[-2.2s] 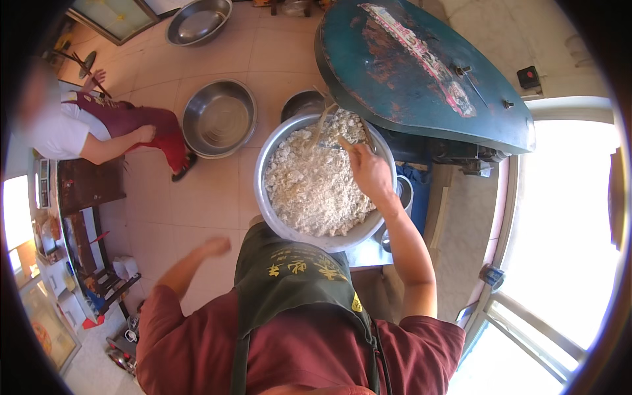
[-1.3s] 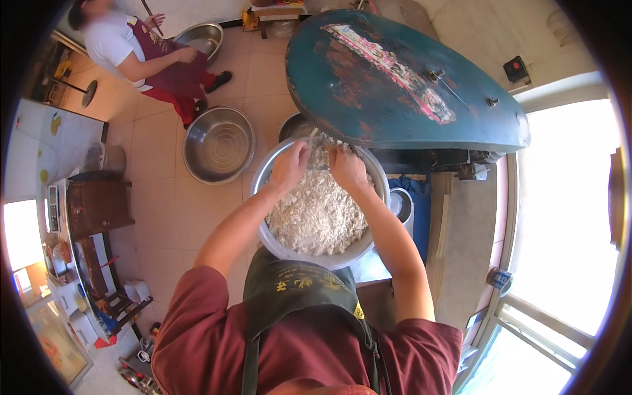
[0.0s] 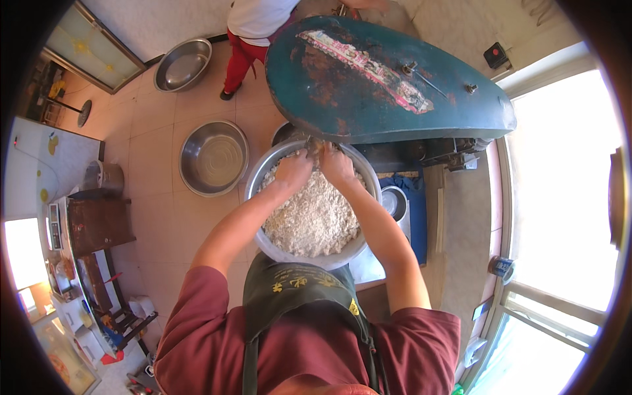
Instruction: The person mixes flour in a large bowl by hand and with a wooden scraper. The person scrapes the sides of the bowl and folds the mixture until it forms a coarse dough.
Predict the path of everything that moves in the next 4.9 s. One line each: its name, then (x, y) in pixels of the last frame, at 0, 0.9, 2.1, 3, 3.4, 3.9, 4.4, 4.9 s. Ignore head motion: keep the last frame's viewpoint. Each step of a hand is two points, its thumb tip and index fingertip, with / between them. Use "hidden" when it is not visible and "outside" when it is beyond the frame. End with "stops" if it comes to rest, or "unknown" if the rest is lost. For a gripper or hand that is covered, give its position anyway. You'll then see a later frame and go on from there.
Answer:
small wooden scraper: (323, 147) (336, 162) (324, 144) (332, 147) (323, 146) (320, 156) (318, 148) (326, 142)
left hand: (302, 166)/(306, 161) (286, 201)/(278, 187) (314, 202)/(318, 196) (316, 168)/(326, 153) (292, 193)/(297, 183) (312, 173)/(309, 161) (325, 203)/(319, 182) (315, 202)/(321, 187)
right hand: (321, 151)/(327, 149) (337, 161)/(343, 156) (326, 148)/(331, 142) (330, 153)/(335, 151) (330, 151)/(336, 147) (328, 158)/(333, 150) (321, 156)/(325, 153) (323, 149)/(325, 141)

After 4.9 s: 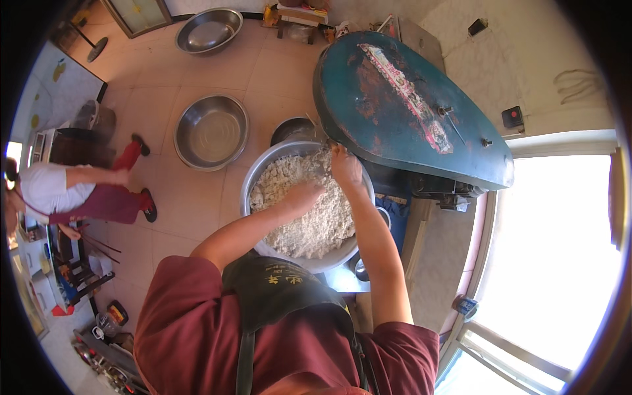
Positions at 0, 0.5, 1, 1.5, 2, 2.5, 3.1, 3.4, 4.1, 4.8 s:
small wooden scraper: (334, 149) (332, 164) (322, 158) (330, 150) (333, 157) (337, 156) (349, 177) (337, 170) (328, 150) (324, 155)
left hand: (307, 204)/(317, 191) (310, 195)/(317, 189) (317, 197)/(320, 189) (315, 195)/(323, 188) (322, 180)/(325, 169) (300, 197)/(305, 186) (335, 186)/(332, 174) (319, 209)/(319, 193) (308, 198)/(315, 193) (306, 197)/(309, 189)
right hand: (330, 155)/(332, 148) (331, 167)/(337, 161) (322, 168)/(326, 152) (335, 162)/(339, 148) (337, 163)/(343, 153) (342, 162)/(345, 155) (355, 190)/(360, 182) (343, 176)/(347, 171) (326, 157)/(333, 155) (326, 167)/(332, 161)

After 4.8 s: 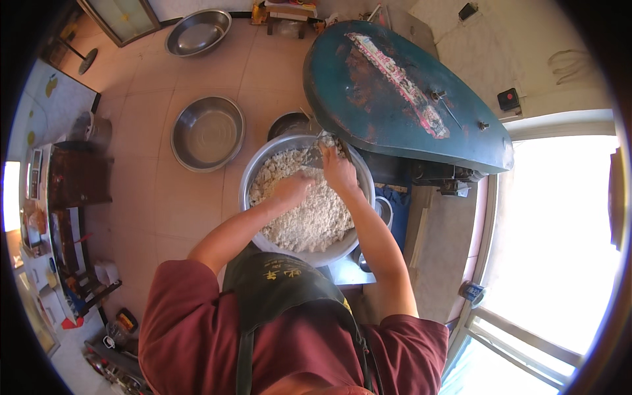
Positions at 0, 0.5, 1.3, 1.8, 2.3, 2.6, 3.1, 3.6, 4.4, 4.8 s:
small wooden scraper: (323, 148) (329, 148) (342, 186) (338, 214) (336, 172) (338, 157) (329, 147) (333, 154) (322, 147) (326, 146)
left hand: (308, 190)/(310, 183) (312, 189)/(313, 185) (298, 173)/(311, 162) (287, 218)/(304, 194) (297, 200)/(305, 192) (301, 202)/(301, 191) (299, 195)/(297, 192) (301, 193)/(298, 193) (305, 199)/(311, 189) (305, 196)/(312, 188)
right hand: (326, 160)/(332, 154) (332, 153)/(338, 149) (342, 197)/(341, 200) (336, 229)/(334, 221) (339, 183)/(343, 173) (340, 164)/(344, 159) (332, 158)/(335, 151) (331, 160)/(331, 147) (323, 156)/(328, 151) (325, 150)/(329, 149)

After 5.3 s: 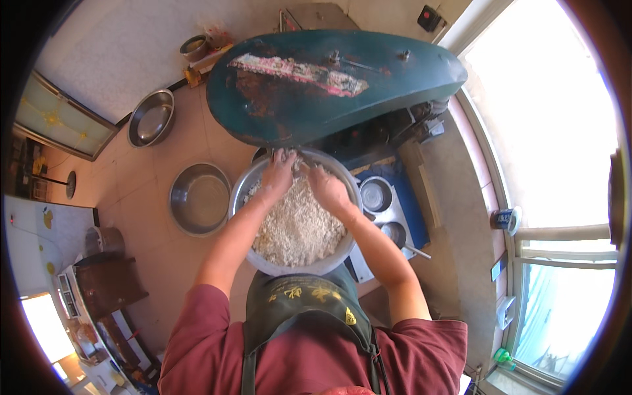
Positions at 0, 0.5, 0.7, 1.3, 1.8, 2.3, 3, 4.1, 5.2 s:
small wooden scraper: (305, 168) (308, 180) (298, 170) (300, 160) (292, 157) (308, 155) (301, 155) (297, 153) (292, 159)
left hand: (290, 170)/(294, 156) (277, 218)/(267, 204) (294, 226)/(281, 207) (282, 233)/(285, 216) (290, 214)/(295, 204) (290, 213)/(294, 206) (294, 212)/(291, 213) (292, 214)/(290, 208) (290, 216)/(291, 213)
right hand: (312, 177)/(316, 174) (321, 189)/(321, 179) (309, 174)/(308, 167) (305, 164)/(307, 157) (296, 164)/(296, 158) (311, 162)/(314, 157) (309, 167)/(314, 164) (301, 158)/(305, 154) (294, 162)/(299, 158)

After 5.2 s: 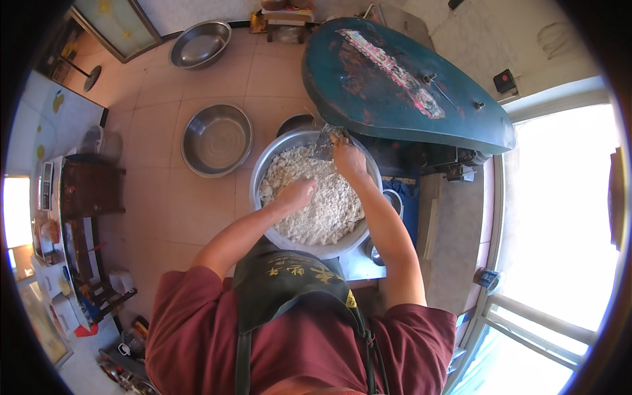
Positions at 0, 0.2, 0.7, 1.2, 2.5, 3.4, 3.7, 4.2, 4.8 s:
small wooden scraper: (336, 141) (346, 140) (336, 143) (348, 150) (331, 144) (331, 137) (330, 136) (345, 142) (348, 150)
left hand: (310, 193)/(311, 190) (313, 193)/(313, 189) (317, 188)/(317, 184) (328, 154)/(336, 142) (302, 190)/(311, 180) (313, 187)/(315, 179) (314, 186)/(318, 181) (334, 149)/(337, 140) (307, 161)/(305, 151)
right hand: (337, 145)/(342, 144) (349, 148)/(350, 143) (341, 149)/(344, 145) (350, 155)/(353, 152) (333, 145)/(340, 144) (332, 147)/(336, 144) (336, 149)/(338, 135) (348, 147)/(353, 144) (355, 160)/(358, 158)

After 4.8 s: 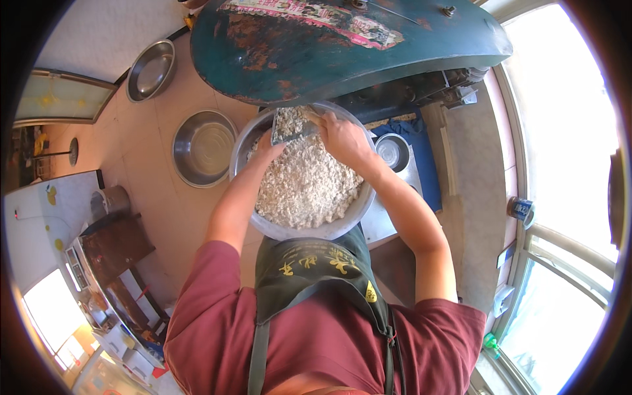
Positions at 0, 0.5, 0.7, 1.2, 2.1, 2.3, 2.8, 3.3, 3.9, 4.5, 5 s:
small wooden scraper: (313, 118) (303, 114) (297, 125) (292, 110) (289, 131) (294, 109) (312, 117) (298, 114) (288, 118) (310, 110) (291, 108)
left hand: (285, 139)/(281, 129) (309, 153)/(299, 146) (306, 169)/(300, 154) (303, 169)/(302, 152) (301, 162)/(299, 161) (304, 160)/(303, 158) (299, 126)/(301, 113) (280, 171)/(270, 157) (293, 181)/(294, 166) (297, 169)/(300, 160) (301, 164)/(302, 154)
right hand: (325, 126)/(328, 122) (309, 122)/(313, 116) (304, 130)/(309, 125) (296, 119)/(303, 112) (297, 133)/(302, 123) (300, 119)/(305, 110) (317, 122)/(321, 113) (306, 122)/(311, 117) (295, 126)/(301, 118) (314, 120)/(317, 111) (296, 116)/(297, 106)

